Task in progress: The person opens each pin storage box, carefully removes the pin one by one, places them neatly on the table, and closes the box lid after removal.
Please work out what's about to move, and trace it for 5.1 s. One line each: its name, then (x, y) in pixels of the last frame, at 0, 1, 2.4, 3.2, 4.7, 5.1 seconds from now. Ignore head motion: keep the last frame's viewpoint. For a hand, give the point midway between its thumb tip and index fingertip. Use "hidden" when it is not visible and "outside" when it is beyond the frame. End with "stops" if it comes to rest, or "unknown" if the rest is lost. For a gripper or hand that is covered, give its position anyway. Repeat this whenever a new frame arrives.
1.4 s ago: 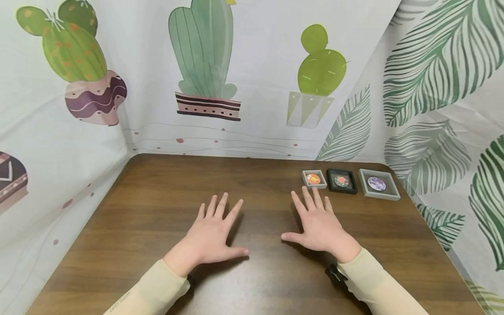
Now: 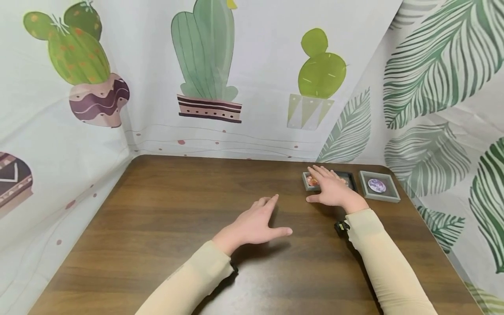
small gray pin box: (313, 181) (313, 181) (299, 191) (285, 200) (263, 228) (261, 232)
round orange pin: (313, 181) (313, 181) (298, 191) (284, 199) (263, 228) (261, 231)
left hand: (278, 210) (291, 207) (278, 204) (257, 211) (244, 224) (245, 227)
right hand: (301, 182) (305, 180) (290, 190) (275, 199) (255, 228) (255, 233)

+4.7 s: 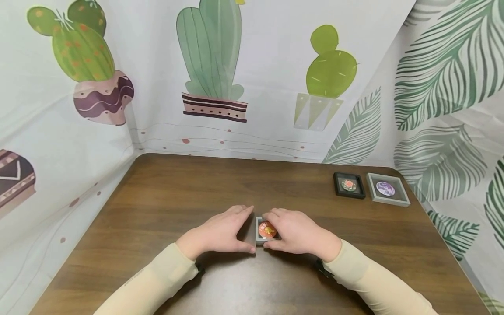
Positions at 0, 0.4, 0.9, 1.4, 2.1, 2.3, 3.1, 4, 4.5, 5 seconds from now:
small gray pin box: (267, 231) (266, 234) (264, 236) (263, 238) stops
round orange pin: (267, 230) (266, 234) (264, 235) (262, 237) stops
left hand: (248, 226) (248, 229) (249, 234) (248, 236) (246, 239) (245, 240) stops
right hand: (259, 230) (259, 235) (258, 239) (258, 238) (259, 237) (259, 237) stops

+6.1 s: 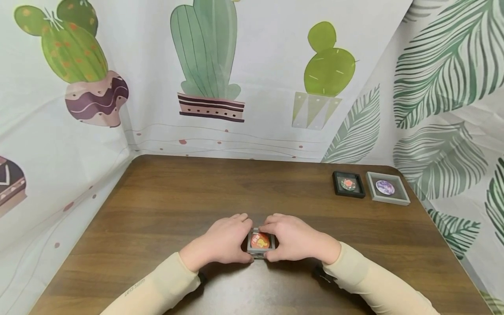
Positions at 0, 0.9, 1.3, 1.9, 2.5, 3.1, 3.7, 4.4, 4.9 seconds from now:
right hand: (258, 242) (258, 238) (258, 239) (258, 234) (259, 233) (259, 230) (260, 227) (261, 225) (261, 223)

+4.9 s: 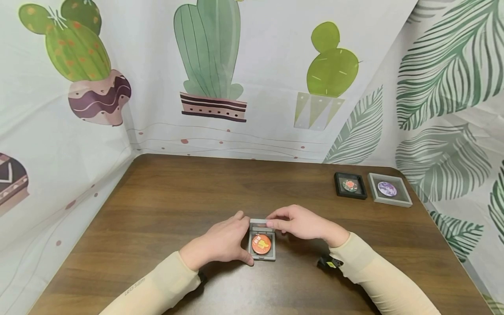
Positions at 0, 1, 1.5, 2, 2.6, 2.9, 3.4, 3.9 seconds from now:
small gray pin box: (262, 241) (263, 235) (262, 232) (260, 227) stops
round orange pin: (261, 244) (262, 241) (261, 237) (259, 234) stops
left hand: (247, 245) (245, 244) (246, 240) (245, 236) stops
right hand: (262, 223) (261, 211) (259, 214) (258, 220) stops

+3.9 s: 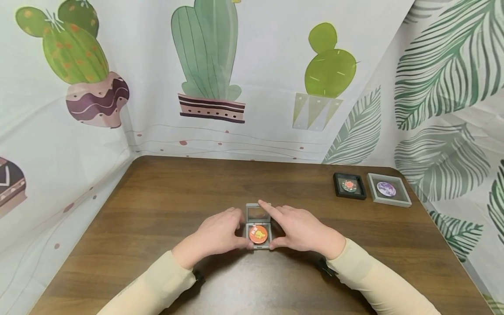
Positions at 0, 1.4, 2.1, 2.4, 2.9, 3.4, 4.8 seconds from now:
round orange pin: (257, 234) (259, 233) (259, 234) (259, 234) (258, 234) (257, 235) (210, 206)
left hand: (242, 235) (252, 234) (251, 235) (250, 236) (251, 234) (247, 240) (205, 210)

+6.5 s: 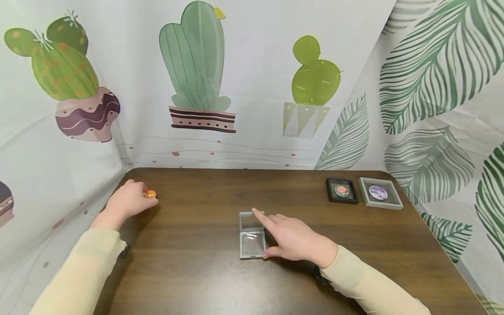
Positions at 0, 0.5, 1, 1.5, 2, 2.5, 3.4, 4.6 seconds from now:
left hand: (146, 199) (143, 200) (142, 199) (142, 198) (140, 198) (143, 197) (188, 197) (233, 222)

